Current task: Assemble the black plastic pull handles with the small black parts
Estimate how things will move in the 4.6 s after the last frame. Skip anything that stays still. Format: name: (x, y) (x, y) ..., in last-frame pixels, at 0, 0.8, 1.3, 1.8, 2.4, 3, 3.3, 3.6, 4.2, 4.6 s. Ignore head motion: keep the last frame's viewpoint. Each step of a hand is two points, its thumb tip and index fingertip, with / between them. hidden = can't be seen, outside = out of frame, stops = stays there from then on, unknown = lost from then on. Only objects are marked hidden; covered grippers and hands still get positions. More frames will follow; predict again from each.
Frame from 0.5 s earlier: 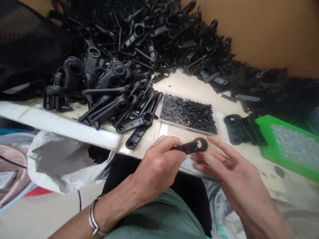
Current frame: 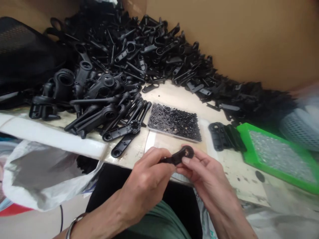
black plastic pull handle: (178, 157) (210, 143) hidden hidden (213, 129) stops
black plastic pull handle: (123, 145) (123, 145) (121, 131) (158, 152) (162, 155) stops
left hand: (170, 165)/(176, 176) (176, 175)/(183, 160) (130, 140)/(127, 147) (156, 158)/(156, 157) (158, 159)/(165, 161) (160, 159)/(163, 164) (158, 158)/(163, 164) (159, 158)/(163, 164) (155, 159)/(163, 163) (155, 160)/(163, 163)
right hand: (184, 156)/(182, 148) (217, 140)/(215, 128) unknown

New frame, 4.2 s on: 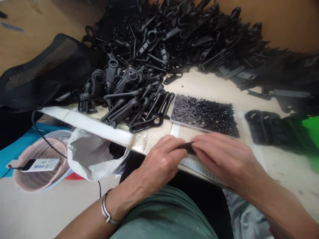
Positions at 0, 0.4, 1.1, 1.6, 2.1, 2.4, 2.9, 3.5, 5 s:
small black pin: hidden hidden hidden hidden hidden (221, 121) (222, 119) (209, 121) (213, 119)
tiny metal spring: hidden hidden hidden hidden hidden hidden (202, 118) (207, 123) (211, 121)
left hand: (179, 152)/(187, 157) (178, 153)/(187, 157) (183, 118)/(182, 127) (177, 112)/(183, 122) (180, 116)/(183, 123) (183, 110)/(189, 118) (201, 121)/(204, 117) (205, 123)/(210, 124) (206, 123)/(216, 116)
right hand: (198, 150)/(195, 154) (197, 149)/(192, 150) (210, 119)/(208, 120) (218, 120)/(210, 121) (221, 122)/(217, 123) (224, 124)/(220, 123) (225, 123)/(223, 120) (211, 127)/(208, 121) (224, 126)/(212, 120)

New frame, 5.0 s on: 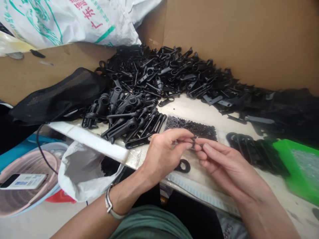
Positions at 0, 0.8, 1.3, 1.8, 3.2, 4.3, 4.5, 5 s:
small black pin: (195, 139) (200, 149) (200, 154) (200, 155) (198, 156) (197, 157) stops
tiny metal spring: (193, 141) (197, 150) (198, 154) (198, 156) hidden (196, 158) (196, 159) (196, 161)
left hand: (190, 143)/(195, 138) (195, 151)/(199, 145) (196, 154)/(198, 146) (195, 156)/(198, 146) (192, 155)/(203, 149) (191, 157)/(195, 146) (191, 156)/(197, 150) (192, 160)/(199, 159)
right hand: (202, 146)/(195, 141) (205, 154)/(200, 149) (200, 157)/(202, 153) (200, 160)/(202, 152) (199, 159)/(201, 155) (204, 161)/(201, 161) (203, 163)/(201, 160) (204, 164)/(201, 164)

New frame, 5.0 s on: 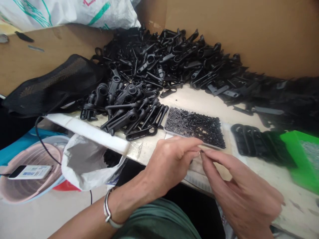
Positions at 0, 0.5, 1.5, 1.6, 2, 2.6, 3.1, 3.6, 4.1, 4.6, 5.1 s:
black plastic pull handle: (183, 158) (178, 157) (176, 160) (176, 160) (174, 159) (174, 159) (174, 157) (176, 157) (178, 156) (178, 156) (175, 156)
small black pin: (201, 150) (201, 154) (185, 161) (184, 161) hidden hidden hidden hidden hidden hidden hidden
tiny metal spring: (199, 152) (198, 154) (184, 159) (183, 159) hidden hidden hidden hidden hidden hidden hidden
left hand: (195, 151)/(203, 150) (177, 159)/(184, 149) (169, 162)/(175, 162) (169, 162)/(175, 162) (168, 160)/(173, 162) (168, 162)/(171, 164) (158, 171)/(178, 169) (169, 170)/(177, 171) (171, 169)/(174, 171) (168, 169)/(177, 169) (161, 161)/(176, 165)
right hand: (208, 155)/(205, 155) (206, 156)/(208, 153) (191, 169)/(186, 166) (190, 170)/(184, 166) (186, 168)/(181, 165) (187, 160)/(186, 161) (185, 160)/(185, 161) (188, 164)/(185, 167) (193, 168)/(184, 175) (187, 164)/(185, 169) (186, 159)/(180, 164)

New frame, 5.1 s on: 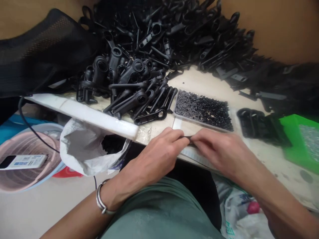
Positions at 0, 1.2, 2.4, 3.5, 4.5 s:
black plastic pull handle: (186, 139) (201, 136) (205, 139) (202, 142) (212, 145)
left hand: (172, 144)/(188, 147) (189, 144)/(206, 133) (198, 148)/(211, 138) (201, 150)/(218, 141) (214, 149)/(233, 143)
right hand: (198, 141)/(192, 147) (217, 140)/(219, 126) (213, 134)/(211, 124) (210, 134)/(210, 125) (223, 137)/(218, 128)

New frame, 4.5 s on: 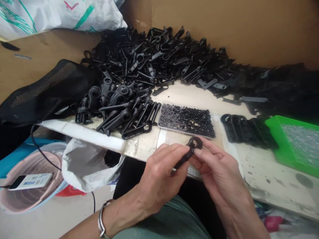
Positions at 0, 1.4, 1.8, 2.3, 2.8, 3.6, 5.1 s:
black plastic pull handle: (186, 155) (185, 147) (191, 148) (195, 150) (193, 149) (193, 144) (191, 151)
left hand: (186, 158)/(197, 152) (184, 156)/(190, 143) (189, 155)/(198, 141) (196, 156)/(207, 147) (192, 153)/(203, 144) (188, 157)/(207, 150) (190, 161)/(196, 136)
right hand: (194, 146)/(195, 137) (199, 141)/(193, 133) (204, 142)/(200, 133) (202, 142)/(204, 134) (200, 139)/(200, 130) (206, 139)/(202, 132) (200, 144)/(199, 134)

